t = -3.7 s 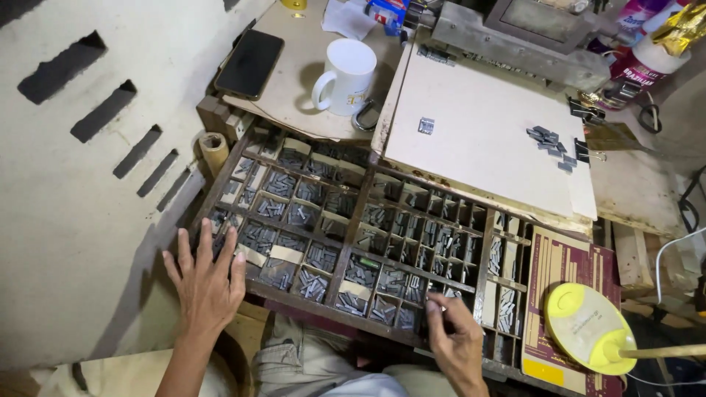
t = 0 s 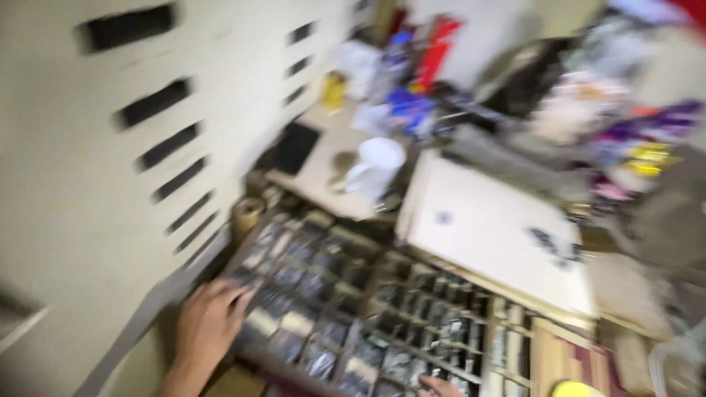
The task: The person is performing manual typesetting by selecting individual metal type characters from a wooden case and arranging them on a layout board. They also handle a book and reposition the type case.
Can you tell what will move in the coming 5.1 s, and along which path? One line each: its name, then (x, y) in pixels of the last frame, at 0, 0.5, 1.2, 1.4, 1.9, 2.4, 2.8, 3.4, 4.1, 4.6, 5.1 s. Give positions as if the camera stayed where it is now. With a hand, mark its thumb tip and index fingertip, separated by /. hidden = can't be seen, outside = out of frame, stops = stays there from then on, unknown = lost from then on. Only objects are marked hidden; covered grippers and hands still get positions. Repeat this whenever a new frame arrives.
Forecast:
small block of metal type: (443, 218) (440, 216) (376, 382) (376, 394) outside outside outside (307, 391) outside outside (328, 396)
left hand: (247, 296)/(247, 290) (272, 308)/(268, 293) (371, 384)/(378, 365) outside/(377, 382) outside/(377, 390) outside outside outside/(310, 380) outside/(324, 394) outside/(313, 389) outside/(335, 387)
right hand: (423, 387)/(423, 371) (444, 225)/(451, 227) (379, 390)/(380, 374) outside/(379, 385) outside (266, 330)/(266, 328) (311, 321)/(312, 308) (309, 359)/(305, 347) outside (371, 254)/(369, 252) (427, 329)/(426, 323)

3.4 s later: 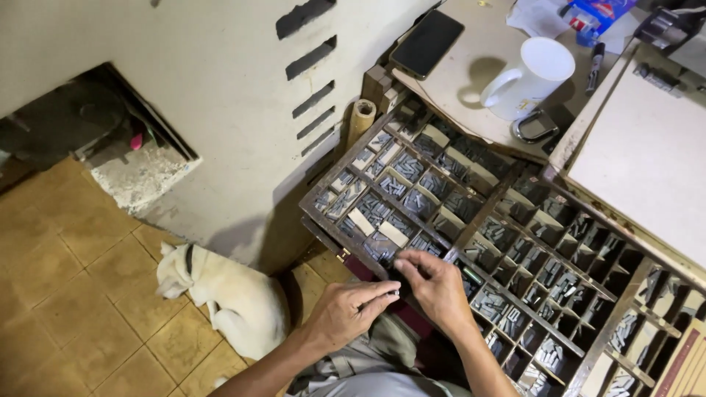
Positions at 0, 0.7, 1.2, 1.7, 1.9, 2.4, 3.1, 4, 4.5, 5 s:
small block of metal type: (393, 292) (405, 306) (387, 298) (408, 305) (434, 299) (434, 303) (422, 313) (503, 324) (477, 314) (469, 306)
left hand: (396, 303)/(400, 284) (405, 315)/(411, 301) (392, 305)/(397, 293) (415, 313)/(420, 298) (439, 310)/(444, 297) (441, 315)/(448, 301) (428, 321)/(435, 308) (500, 327)/(510, 314) (481, 325)/(486, 307) (467, 311)/(474, 296)
right hand: (401, 266)/(398, 255) (415, 307)/(408, 308) (491, 183)/(488, 181) (535, 280)/(535, 273) (530, 286)/(527, 281) (540, 297)/(534, 286) (522, 290)/(515, 288) (517, 344)/(521, 323) (505, 322)/(500, 314) (489, 316)/(482, 301)

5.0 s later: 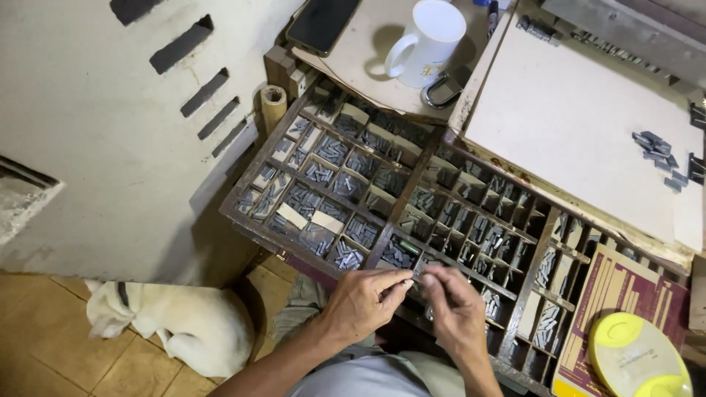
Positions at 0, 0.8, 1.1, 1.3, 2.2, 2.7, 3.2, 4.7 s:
cream layout board: (576, 118) (576, 118) (576, 118) (576, 118) (578, 133) (563, 157) (572, 166) (572, 166)
long row of metal type: hidden hidden hidden hidden hidden (636, 64) (611, 79) (579, 137)
left hand: (407, 286)/(411, 270) (343, 315)/(337, 313) unknown
right hand: (429, 285)/(422, 271) (298, 220)/(295, 209) (394, 250)/(391, 250) (525, 265)/(520, 248) (648, 253)/(666, 235) (636, 279)/(644, 267) (621, 113)/(619, 89) (590, 154)/(584, 150)

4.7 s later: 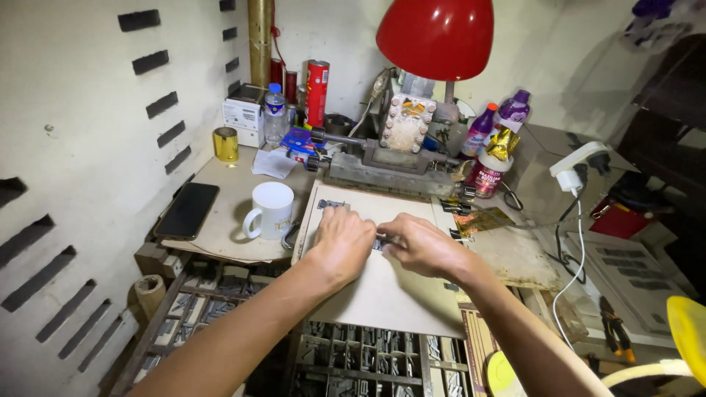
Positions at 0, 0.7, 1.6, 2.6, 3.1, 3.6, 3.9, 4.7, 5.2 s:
pile of loose metal type spacers: hidden (429, 265) (432, 268) (432, 268) (432, 268) (432, 268) (435, 271) (447, 325) (455, 358)
left hand: (361, 237)/(362, 235) outside/(395, 394) outside/(435, 375) outside outside unknown
right hand: (389, 249)/(388, 247) (431, 281)/(425, 276) (435, 389)/(428, 383) (355, 385)/(353, 382) (291, 372)/(285, 379) (465, 287)/(459, 272) (428, 266)/(415, 261) (448, 298)/(429, 291) (484, 366)/(458, 348)

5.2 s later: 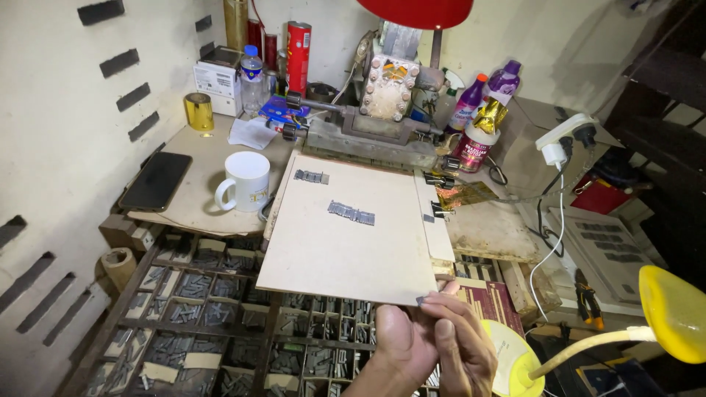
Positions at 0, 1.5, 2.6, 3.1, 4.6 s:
wooden type case drawer: (281, 325) (281, 325) (296, 328) (303, 305) (305, 303)
white printed paper sheet: hidden hidden (394, 382) (394, 382) (451, 390)
left hand: (392, 274)/(452, 278) outside (138, 375)/outside (168, 309)/(179, 330) (365, 375)/(367, 356)
right hand: (447, 325)/(424, 308) outside (499, 394)/(494, 380) (485, 339)/(473, 341) outside

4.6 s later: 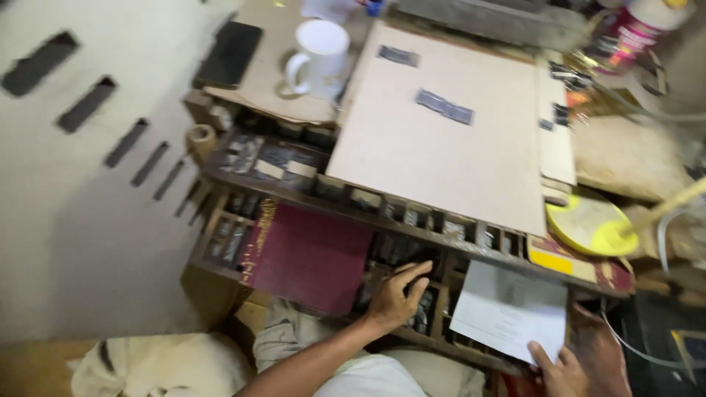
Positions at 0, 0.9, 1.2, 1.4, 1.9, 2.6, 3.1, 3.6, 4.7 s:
maroon book covers with gold lettering: (309, 259) (279, 279) (269, 327) (209, 337) (200, 296) (184, 40) (239, 19) (275, 42) (275, 42)
white printed paper sheet: (511, 312) (486, 295) stops
left hand: (421, 278)/(426, 262) (270, 257)/(255, 246) (238, 333)/(228, 320) (184, 392)/(191, 336) (134, 335)/(156, 320) (143, 73)/(122, 60) (181, 7)/(143, 3) (258, 34)/(260, 20) (273, 114)/(263, 86)
right hand: (535, 341)/(541, 349) (348, 278)/(370, 279) unknown

